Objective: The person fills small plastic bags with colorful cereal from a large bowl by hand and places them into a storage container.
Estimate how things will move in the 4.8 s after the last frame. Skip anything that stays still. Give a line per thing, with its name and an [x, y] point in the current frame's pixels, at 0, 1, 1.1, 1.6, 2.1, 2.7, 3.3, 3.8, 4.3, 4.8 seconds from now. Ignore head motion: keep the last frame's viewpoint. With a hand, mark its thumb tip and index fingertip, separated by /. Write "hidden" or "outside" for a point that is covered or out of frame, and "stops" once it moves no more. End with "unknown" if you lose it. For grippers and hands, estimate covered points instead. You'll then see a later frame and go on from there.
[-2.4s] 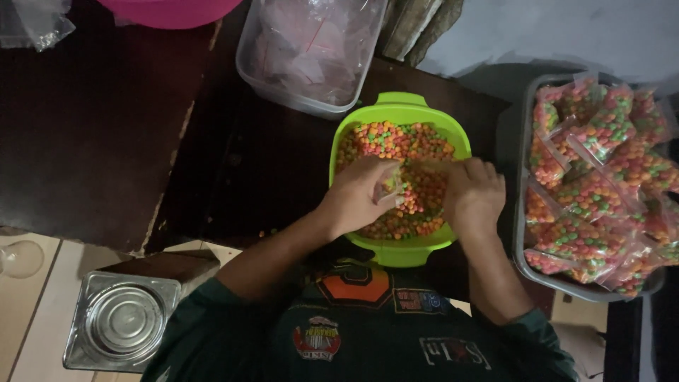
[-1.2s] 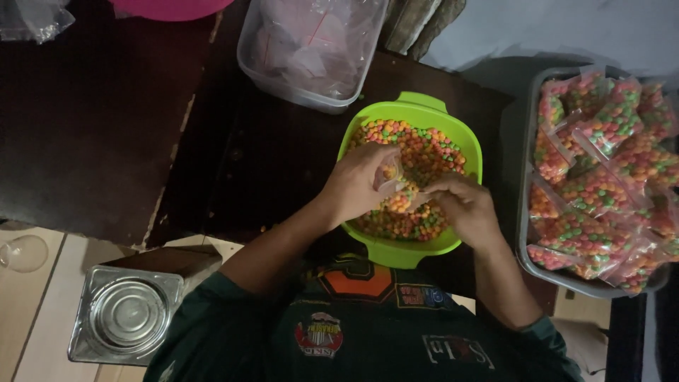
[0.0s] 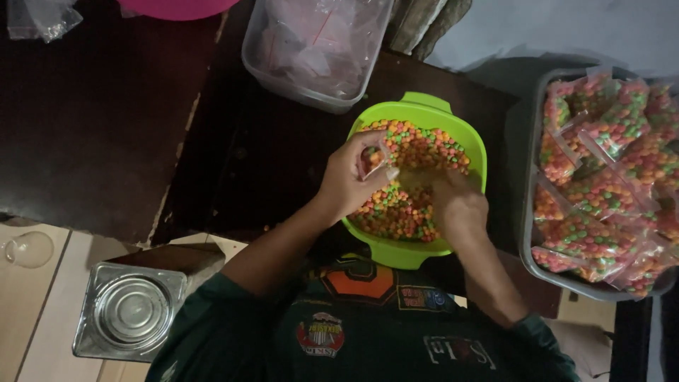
small clear plastic bag of cereal: [372, 160] [391, 174] [393, 177] [399, 186] [398, 186] [374, 162] [386, 167] [395, 178] [389, 175] [387, 175]
clear plastic spoon: [416, 183] [413, 203] [419, 204] [414, 183] [411, 185] [405, 199] [414, 200] [422, 174] [411, 175] [426, 169]
left hand: [393, 172]/[384, 136] [400, 181]/[402, 148] [401, 182]/[407, 150] [403, 189]/[400, 170] [399, 189]/[402, 166] [392, 172]/[386, 143] [400, 176]/[395, 142] [406, 191]/[400, 157] [408, 192]/[400, 161] [402, 189]/[399, 151]
right hand: [438, 183]/[427, 181] [425, 194]/[417, 192] [434, 197]/[425, 192] [427, 190]/[417, 185] [446, 184]/[433, 180] [417, 202]/[413, 204] [443, 193]/[428, 188] [448, 174]/[436, 178] [428, 181]/[416, 185] [462, 181]/[443, 179]

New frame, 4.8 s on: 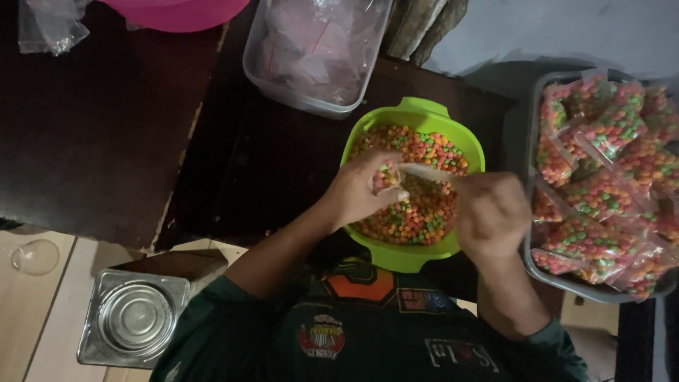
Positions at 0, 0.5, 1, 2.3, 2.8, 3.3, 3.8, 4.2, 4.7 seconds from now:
small clear plastic bag of cereal: [387, 178] [364, 163] [387, 169] [395, 184] [419, 194] [403, 219] [403, 219] [403, 211] [406, 219]
clear plastic spoon: [424, 172] [402, 202] [435, 195] hidden hidden hidden hidden hidden hidden
left hand: [402, 192]/[398, 155] [377, 166]/[372, 135] [399, 185]/[393, 150] [405, 201]/[413, 162] [413, 214]/[413, 181] [411, 192]/[410, 189] [413, 206]/[412, 190] [413, 198]/[414, 186] [414, 208]/[415, 200]
right hand: [461, 183]/[442, 182] [418, 200]/[415, 201] [464, 187]/[450, 181] [434, 198]/[433, 183] [446, 190]/[444, 196] [421, 201]/[423, 199] [415, 203]/[418, 191] [418, 196]/[423, 194] [418, 201]/[425, 197]

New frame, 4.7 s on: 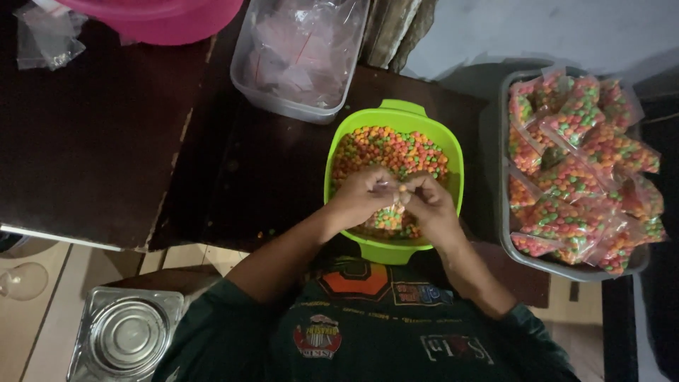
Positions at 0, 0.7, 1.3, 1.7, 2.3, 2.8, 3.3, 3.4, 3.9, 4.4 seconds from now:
small clear plastic bag of cereal: [390, 211] [383, 209] [385, 205] [387, 205] [387, 197] stops
left hand: [396, 199]/[397, 192] [389, 192]/[391, 186] [389, 186]/[390, 184] [388, 195]/[393, 190] [383, 183]/[384, 181] [384, 191]/[387, 190] [384, 189]/[388, 187] [384, 186]/[387, 186] [388, 189]/[389, 187] [390, 189]/[385, 187]

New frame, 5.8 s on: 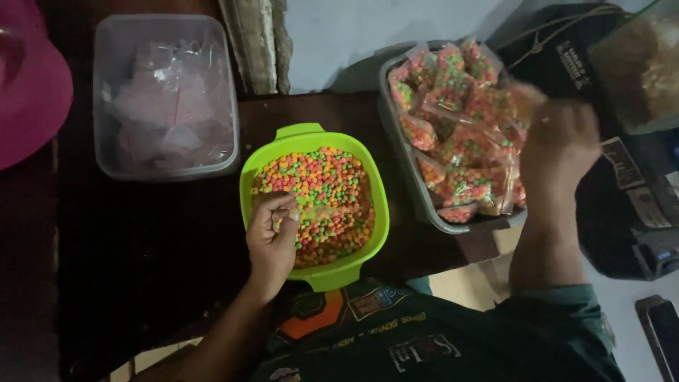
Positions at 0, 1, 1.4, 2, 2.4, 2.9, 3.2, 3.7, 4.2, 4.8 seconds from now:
small clear plastic bag of cereal: [524, 102] [512, 98] [529, 77] [488, 107] stops
small empty clear plastic bag: hidden hidden hidden hidden hidden hidden [151, 114] [142, 125] [216, 162] [318, 236]
left hand: [293, 212]/[292, 199] [296, 211]/[298, 199] [298, 211]/[299, 200] [281, 204]/[279, 193] [166, 121]/[146, 106] [172, 129]/[170, 118] [169, 124]/[158, 123] [146, 126]/[146, 131] [216, 169]/[216, 156] [311, 230]/[312, 224]
right hand: [553, 120]/[544, 119] [516, 114]/[523, 103] [548, 96]/[534, 85] [497, 60]/[508, 60] [333, 226]/[327, 212] [333, 238]/[308, 234] [320, 248]/[299, 231] [319, 248]/[303, 234] [327, 231]/[315, 204] [325, 229]/[325, 215]

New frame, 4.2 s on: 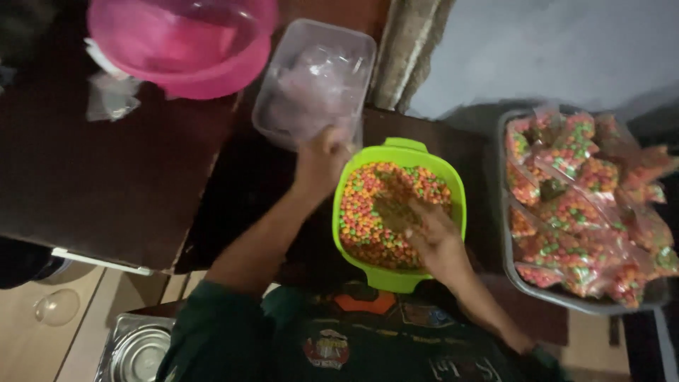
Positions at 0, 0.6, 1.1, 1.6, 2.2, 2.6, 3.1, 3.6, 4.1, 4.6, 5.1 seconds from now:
small empty clear plastic bag: [348, 138] [404, 231] [401, 236] [400, 237] [404, 227] [397, 229] [398, 217] [394, 225] [393, 217] [397, 215] [387, 214]
left hand: [346, 143]/[349, 134] [401, 223]/[402, 218] [401, 221]/[397, 225] [400, 220]/[395, 200] [403, 222]/[389, 218] [400, 227]/[405, 216] [394, 224]/[394, 224] [396, 226]/[394, 226] [394, 225]/[393, 227] [393, 229]/[394, 223] [398, 230]/[397, 228]
right hand: [414, 230]/[413, 202] [413, 227]/[418, 215] [407, 227]/[409, 226] [404, 233]/[414, 237] [410, 231]/[414, 228] [403, 239]/[399, 233] [405, 234]/[403, 224] [398, 241]/[400, 225] [401, 235]/[399, 221] [393, 242]/[399, 226] [402, 236]/[399, 225]

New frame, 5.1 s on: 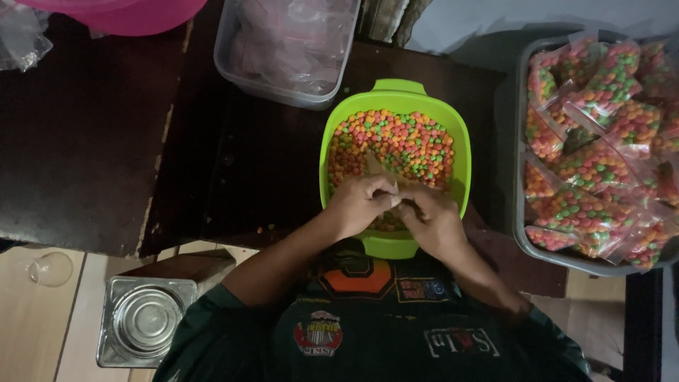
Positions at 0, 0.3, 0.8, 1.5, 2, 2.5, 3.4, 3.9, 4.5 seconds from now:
small empty clear plastic bag: [383, 177] [387, 186] [390, 187] [394, 199] [393, 198] [398, 196] [391, 196] stops
left hand: [396, 195]/[395, 193] [396, 194]/[395, 195] [401, 196]/[400, 194] [396, 196]/[393, 200] [385, 193]/[379, 208] [393, 205]/[408, 172] [394, 185]/[394, 180] [393, 180]/[399, 159] [395, 195]/[401, 174]
right hand: [401, 202]/[398, 190] [399, 208]/[403, 189] [398, 205]/[397, 194] [400, 199]/[396, 194] [401, 203]/[401, 205] [414, 195]/[406, 197] [388, 211]/[387, 190] [383, 221]/[383, 190] [383, 230]/[380, 206]

